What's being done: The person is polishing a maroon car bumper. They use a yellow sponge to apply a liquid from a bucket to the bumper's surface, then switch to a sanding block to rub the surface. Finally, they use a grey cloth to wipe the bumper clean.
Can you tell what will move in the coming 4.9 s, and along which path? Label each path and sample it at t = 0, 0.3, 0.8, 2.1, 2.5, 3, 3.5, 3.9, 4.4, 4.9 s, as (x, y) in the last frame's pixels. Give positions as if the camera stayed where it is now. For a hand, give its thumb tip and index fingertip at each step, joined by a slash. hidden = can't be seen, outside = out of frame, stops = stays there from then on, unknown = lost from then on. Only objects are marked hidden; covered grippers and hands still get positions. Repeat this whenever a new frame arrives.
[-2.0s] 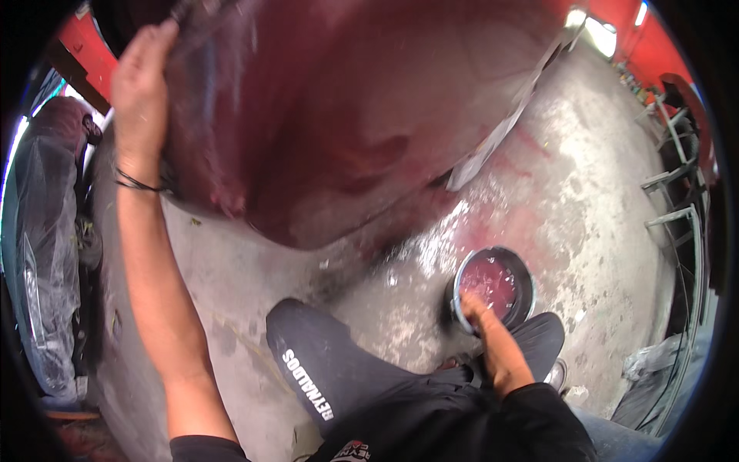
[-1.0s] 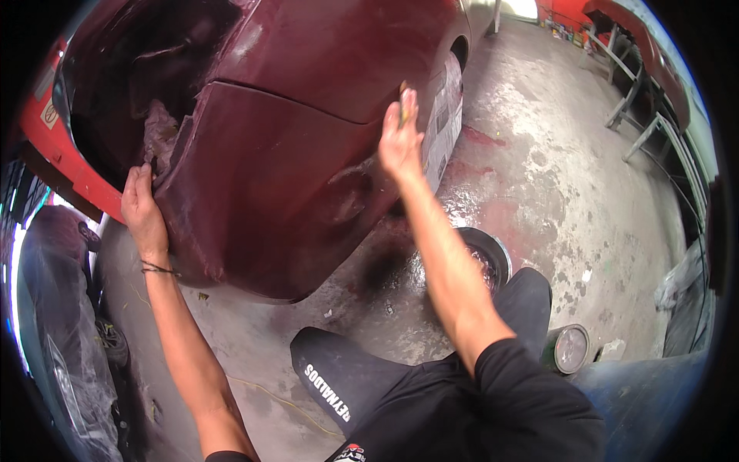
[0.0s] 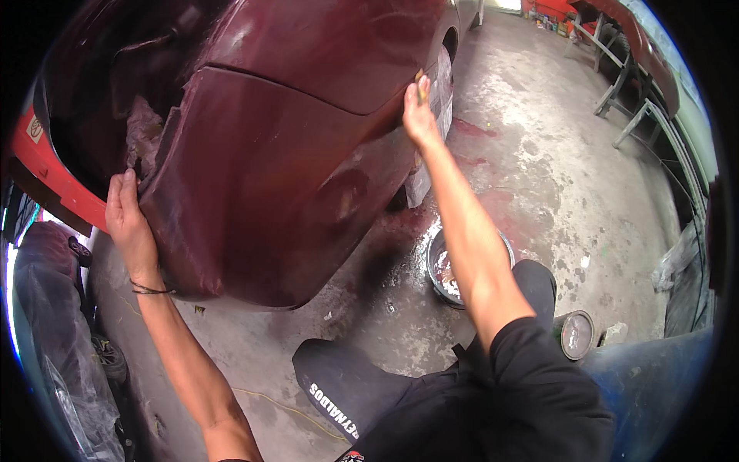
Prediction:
yellow sanding sponge with grey sandpaper: (419, 84) (385, 112) (400, 91) (393, 136) (386, 136) (414, 131) (401, 153) (373, 199) (382, 189) (381, 190)
left hand: (125, 173)/(134, 184) (113, 192)/(122, 199) (103, 207)/(108, 196) (104, 189)/(105, 167) (79, 218)/(85, 199) (63, 264)/(69, 244) (81, 215)/(88, 200) (83, 216)/(86, 199) stops
right hand: (410, 83)/(425, 75) (373, 119)/(392, 101) (389, 94)/(404, 83) (379, 144)/(396, 122) (374, 148)/(391, 121) (395, 136)/(408, 122) (392, 156)/(400, 149) (367, 200)/(380, 187) (380, 186)/(386, 178) (376, 190)/(386, 177)

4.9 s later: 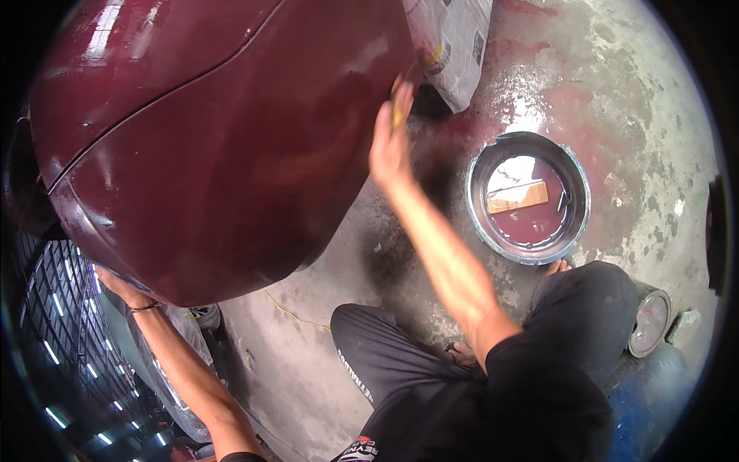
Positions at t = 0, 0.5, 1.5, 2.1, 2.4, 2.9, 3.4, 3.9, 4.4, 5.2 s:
yellow sanding sponge with grey sandpaper: (397, 104) (420, 78) (414, 48) (367, 106) (407, 56) (396, 73) (407, 85) (452, 94) (538, 188) (142, 205)
left hand: (106, 248)/(106, 231) (104, 244)/(107, 227) (106, 246)/(108, 230) (102, 250)/(105, 233) (100, 249)/(105, 229) (100, 251)/(104, 231) (104, 246)/(112, 232) (104, 237)/(105, 218) (105, 225)/(96, 208) (106, 207)/(122, 205)
right hand: (384, 107)/(407, 84) (403, 86)/(421, 72) (400, 46)/(419, 36) (354, 113)/(385, 85) (385, 65)/(412, 50) (368, 94)/(398, 71) (378, 106)/(403, 87) (444, 83)/(443, 81) (526, 194)/(539, 176) (172, 233)/(130, 187)

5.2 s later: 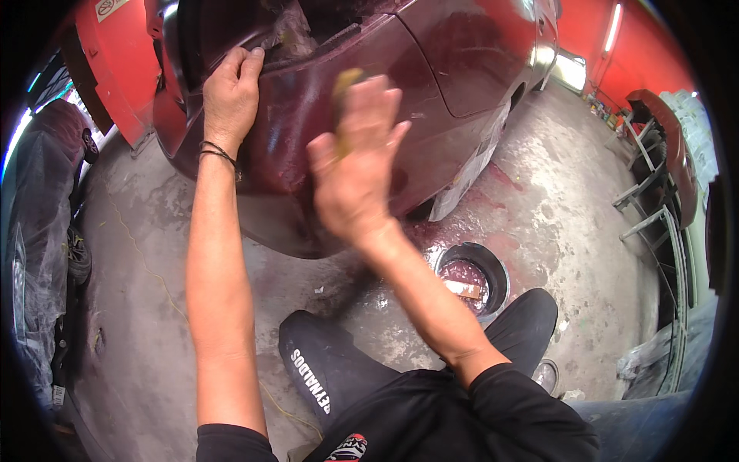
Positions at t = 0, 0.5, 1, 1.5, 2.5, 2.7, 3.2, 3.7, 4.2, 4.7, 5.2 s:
yellow sanding sponge with grey sandpaper: (348, 102) (375, 175) (414, 249) (431, 284) (466, 216) (470, 221) (508, 125) (466, 82) (487, 74) (496, 73) (494, 75)
left hand: (258, 50)/(253, 68) (251, 59)/(250, 69) (209, 72)/(215, 86) (165, 156)/(162, 143) (456, 216)/(453, 218) (472, 207)/(472, 208) (513, 123)/(522, 107) (461, 109)/(475, 92) (479, 100)/(492, 88) (489, 101)/(499, 89) (486, 101)/(498, 91)
right hand: (329, 140)/(369, 88) (393, 200)/(392, 158) (436, 299)/(435, 293) (438, 292)/(437, 291) (475, 209)/(468, 213) (476, 210)/(472, 213) (466, 207)/(461, 210) (444, 255)/(441, 246) (449, 250)/(449, 247) (446, 257)/(448, 257) (447, 256)/(449, 257)

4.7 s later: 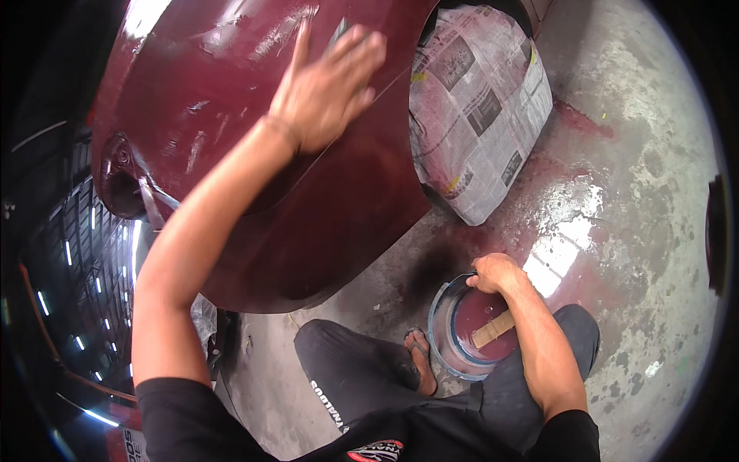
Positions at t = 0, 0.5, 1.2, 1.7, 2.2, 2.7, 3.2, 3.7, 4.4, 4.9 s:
yellow sanding sponge with grey sandpaper: (344, 44) (349, 47) (308, 109) (275, 99) (269, 23) (255, 63) (243, 105) (236, 146) (303, 116) (302, 148)
left hand: (368, 91)/(380, 52) (367, 94)/(383, 55) (315, 146)/(333, 105) (294, 138)/(304, 91) (292, 57)/(302, 14) (256, 17)/outside (195, 89)/(177, 52) (263, 174)/(257, 128) (326, 161)/(327, 122) (334, 186)/(333, 146)
right hand: (468, 281)/(482, 275) (470, 281)/(484, 275) (467, 287)/(483, 281) (475, 278)/(490, 273) (476, 284)/(490, 273) (472, 279)/(489, 273) (478, 277)/(496, 273) (490, 269)/(506, 264) (470, 285)/(491, 275) (470, 286)/(491, 278)

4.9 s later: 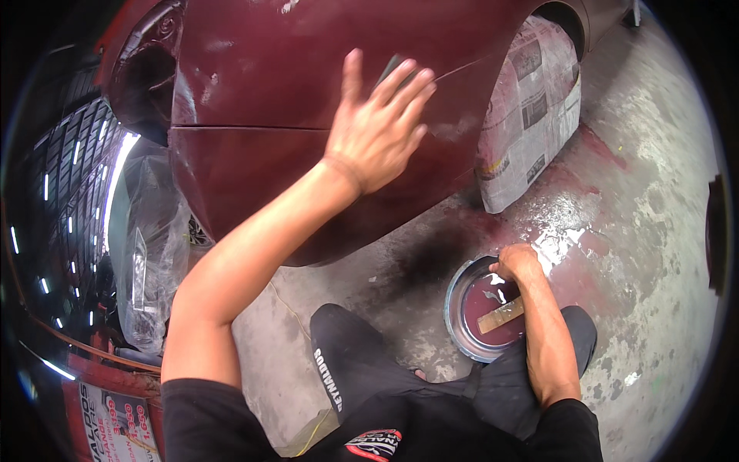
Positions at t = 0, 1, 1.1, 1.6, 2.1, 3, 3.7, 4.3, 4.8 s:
yellow sanding sponge with grey sandpaper: (396, 79) (266, 203) (290, 154) (256, 204) (271, 178) (361, 169) (492, 228) (511, 310) (500, 245)
left hand: (418, 126)/(431, 87) (294, 228)/(290, 190) (322, 192)/(319, 146) (287, 232)/(272, 195) (301, 215)/(289, 173) (367, 210)/(374, 174) (479, 229)/(481, 218) (463, 302)/(457, 288) (478, 285)/(477, 278)
right hand: (490, 269)/(508, 266) (491, 267)/(502, 264) (492, 293)/(498, 291) (484, 295)/(492, 296) (464, 213)/(464, 205) (489, 268)/(494, 257) (484, 237)/(492, 217) (507, 311)/(515, 310) (432, 148)/(467, 123)

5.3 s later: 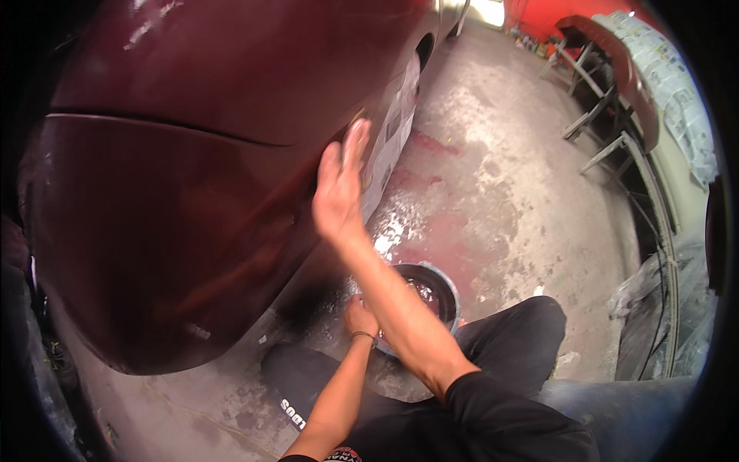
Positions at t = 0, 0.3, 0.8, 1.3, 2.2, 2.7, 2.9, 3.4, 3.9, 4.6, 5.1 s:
yellow sanding sponge with grey sandpaper: (357, 125) (391, 86) (369, 145) (353, 193) (319, 234) (335, 214) (335, 218) (280, 244) (235, 261) (359, 248) (402, 309)
dark round plastic bucket: (416, 306) (398, 323) (415, 320) (400, 319) (399, 319) (404, 317) (402, 318) (407, 318) (409, 316) (414, 303) (414, 298)
left hand: (370, 300)/(364, 298) (367, 306)/(361, 305) (358, 312)/(355, 312) (352, 311)/(345, 312) (359, 305)/(351, 308) (360, 305)/(353, 308) (357, 306)/(349, 308) (363, 305)/(355, 304) (366, 303)/(357, 301) (377, 290)/(371, 286) (377, 292)/(371, 284)
right hand: (335, 149)/(367, 124) (378, 103)/(398, 89) (364, 120)/(381, 101) (339, 205)/(343, 195) (315, 234)/(327, 222) (326, 221)/(336, 211) (324, 221)/(336, 209) (273, 264)/(300, 218) (231, 292)/(231, 230) (371, 260)/(362, 245) (399, 317)/(404, 310)

